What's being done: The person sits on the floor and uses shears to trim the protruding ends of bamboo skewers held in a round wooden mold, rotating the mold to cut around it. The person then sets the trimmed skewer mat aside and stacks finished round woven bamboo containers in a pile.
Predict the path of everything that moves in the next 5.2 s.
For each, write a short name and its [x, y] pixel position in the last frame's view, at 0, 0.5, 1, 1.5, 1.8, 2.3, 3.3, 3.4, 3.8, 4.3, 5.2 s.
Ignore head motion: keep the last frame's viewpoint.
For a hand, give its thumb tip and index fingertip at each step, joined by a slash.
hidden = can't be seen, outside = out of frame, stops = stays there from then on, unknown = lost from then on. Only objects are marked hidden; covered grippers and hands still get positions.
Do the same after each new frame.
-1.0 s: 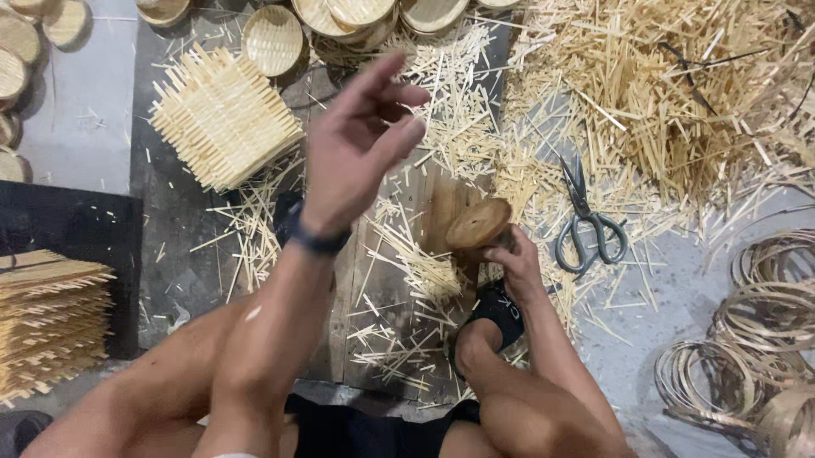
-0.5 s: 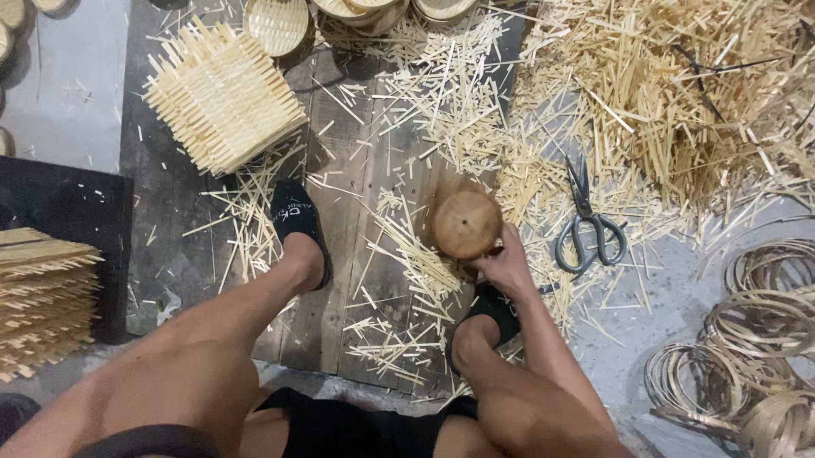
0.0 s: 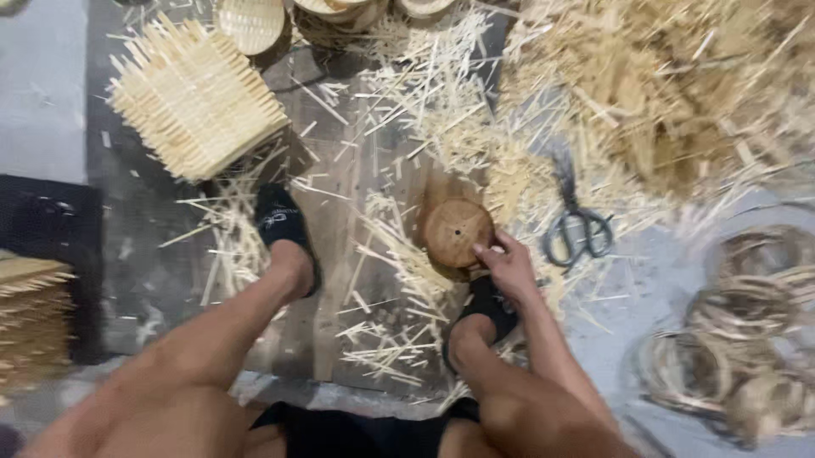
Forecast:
round wooden mold: [458, 234] [429, 210] [429, 203] [429, 203] [429, 203] hidden hidden hidden hidden hidden hidden
square woven bamboo mat: [196, 97] [196, 97] [196, 97] [196, 85] [189, 81] [419, 178] [428, 225] stops
thin bamboo ring: hidden hidden hidden hidden hidden hidden hidden hidden [691, 349] [587, 253] [497, 288]
thin bamboo ring: hidden hidden hidden hidden hidden hidden hidden hidden hidden [592, 254] [564, 231]
thin bamboo ring: hidden hidden hidden hidden hidden hidden hidden hidden hidden [609, 262] [598, 247]
left hand: [263, 297]/[271, 309] [267, 310]/[287, 321] [247, 113]/[200, 50] [203, 124]/[200, 103] [185, 104]/[184, 99] [406, 217]/[410, 217] [350, 203]/[331, 182] [334, 187]/[314, 171] [406, 209]/[402, 189] [552, 233]/[554, 219] [466, 170]/[488, 223]
right hand: [473, 248]/[476, 235] [446, 224]/[445, 220] [475, 224]/[469, 222] [475, 227]/[464, 234] [482, 227]/[469, 233] [488, 209]/[469, 207] [617, 290]/[646, 290] [708, 363]/[753, 374] [722, 372]/[726, 374] [616, 263]/[631, 261] [486, 223]/[485, 214]

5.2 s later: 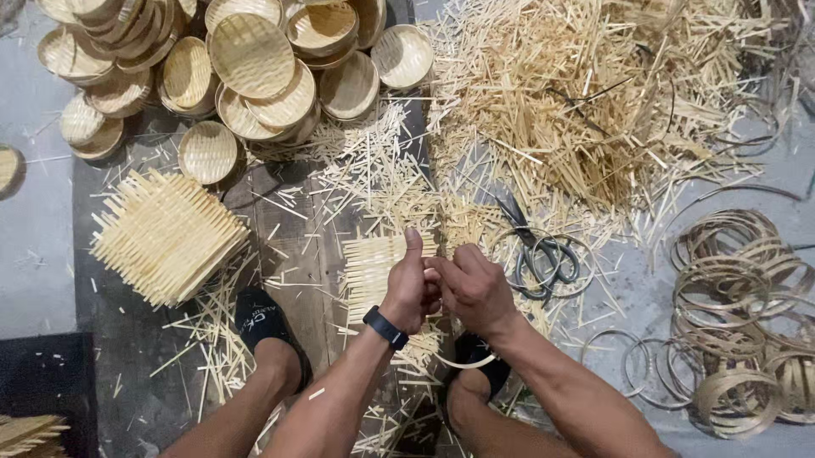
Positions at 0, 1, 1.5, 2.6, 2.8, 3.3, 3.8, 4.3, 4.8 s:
square woven bamboo mat: [382, 280] [382, 280] [382, 280] [382, 280] [382, 280] [382, 280] [405, 280] [399, 280] [419, 259]
thin bamboo ring: [461, 328] [393, 251] [394, 272] [399, 279] [400, 279] [400, 283] [405, 279] [401, 284] [415, 261]
left hand: [405, 230]/[438, 271] [348, 231]/[356, 250] [363, 272]/[359, 265] [370, 277]/[362, 274] [368, 275]/[363, 274] [379, 258]/[375, 245] [397, 240]/[394, 245] [395, 240]/[394, 247] [399, 275]/[398, 277]
right hand: [436, 271]/[432, 263] [428, 245]/[429, 250] [421, 265]/[430, 257] [422, 261]/[429, 260] [425, 262]/[432, 260] [408, 298]/[413, 320] [407, 305]/[407, 320] [422, 263]/[426, 267] [581, 309]/[585, 277]

